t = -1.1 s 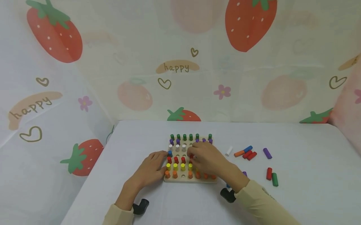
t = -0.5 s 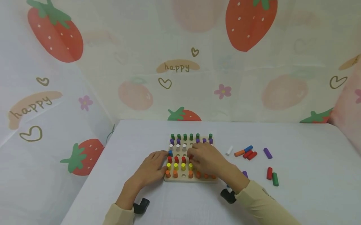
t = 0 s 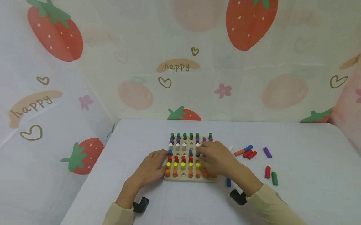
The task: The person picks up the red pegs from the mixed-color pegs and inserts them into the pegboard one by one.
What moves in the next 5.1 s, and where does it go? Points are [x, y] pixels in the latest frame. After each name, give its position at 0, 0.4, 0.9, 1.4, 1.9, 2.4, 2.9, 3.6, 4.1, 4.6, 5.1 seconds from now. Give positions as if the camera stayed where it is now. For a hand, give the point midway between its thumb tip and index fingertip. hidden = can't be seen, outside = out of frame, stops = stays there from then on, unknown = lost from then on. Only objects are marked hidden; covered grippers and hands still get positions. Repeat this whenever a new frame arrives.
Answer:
right hand: [195, 155] [204, 156] [218, 155] [229, 156] [241, 154] [245, 155] [248, 157] [250, 158] [249, 156] [248, 155] [240, 155]

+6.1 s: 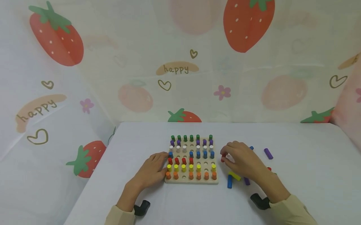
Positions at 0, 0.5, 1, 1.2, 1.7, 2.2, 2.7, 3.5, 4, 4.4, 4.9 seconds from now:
red peg: [224, 157] [214, 158] [205, 158] [202, 158] [199, 159] stops
right hand: [217, 156] [207, 156] [199, 158] [196, 159] [193, 158] [193, 159] [195, 158] [213, 159] [227, 161] [232, 158] [240, 155]

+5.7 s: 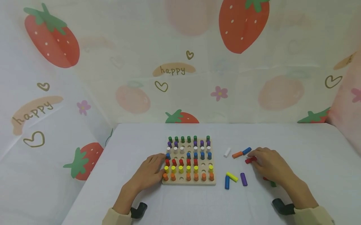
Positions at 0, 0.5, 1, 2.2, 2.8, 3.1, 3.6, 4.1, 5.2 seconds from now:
red peg: [250, 160] [251, 162] [251, 161] [255, 160] [245, 161] [236, 161] [224, 160] [214, 160] [203, 161]
right hand: [242, 158] [246, 160] [247, 160] [247, 157] [237, 157] [230, 158] [218, 158] [209, 157] [198, 159]

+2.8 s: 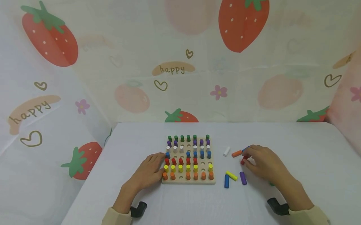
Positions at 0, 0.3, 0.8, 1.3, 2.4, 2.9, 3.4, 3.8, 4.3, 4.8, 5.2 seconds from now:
red peg: [244, 160] [236, 160] [224, 159] [214, 159] [203, 160] stops
right hand: [237, 157] [230, 158] [218, 158] [208, 157] [198, 158] [201, 158] [213, 158] [224, 159] [239, 162] [251, 168] [256, 168]

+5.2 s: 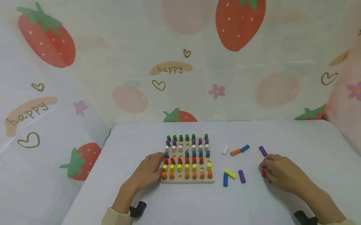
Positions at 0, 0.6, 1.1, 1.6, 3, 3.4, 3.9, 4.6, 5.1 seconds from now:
red peg: [264, 172] [262, 171] [257, 168] [256, 166] [234, 159] [224, 158] [213, 158] [208, 159] [209, 159]
right hand: [255, 167] [255, 169] [252, 167] [250, 165] [227, 156] [218, 156] [208, 156] [202, 157] [202, 157]

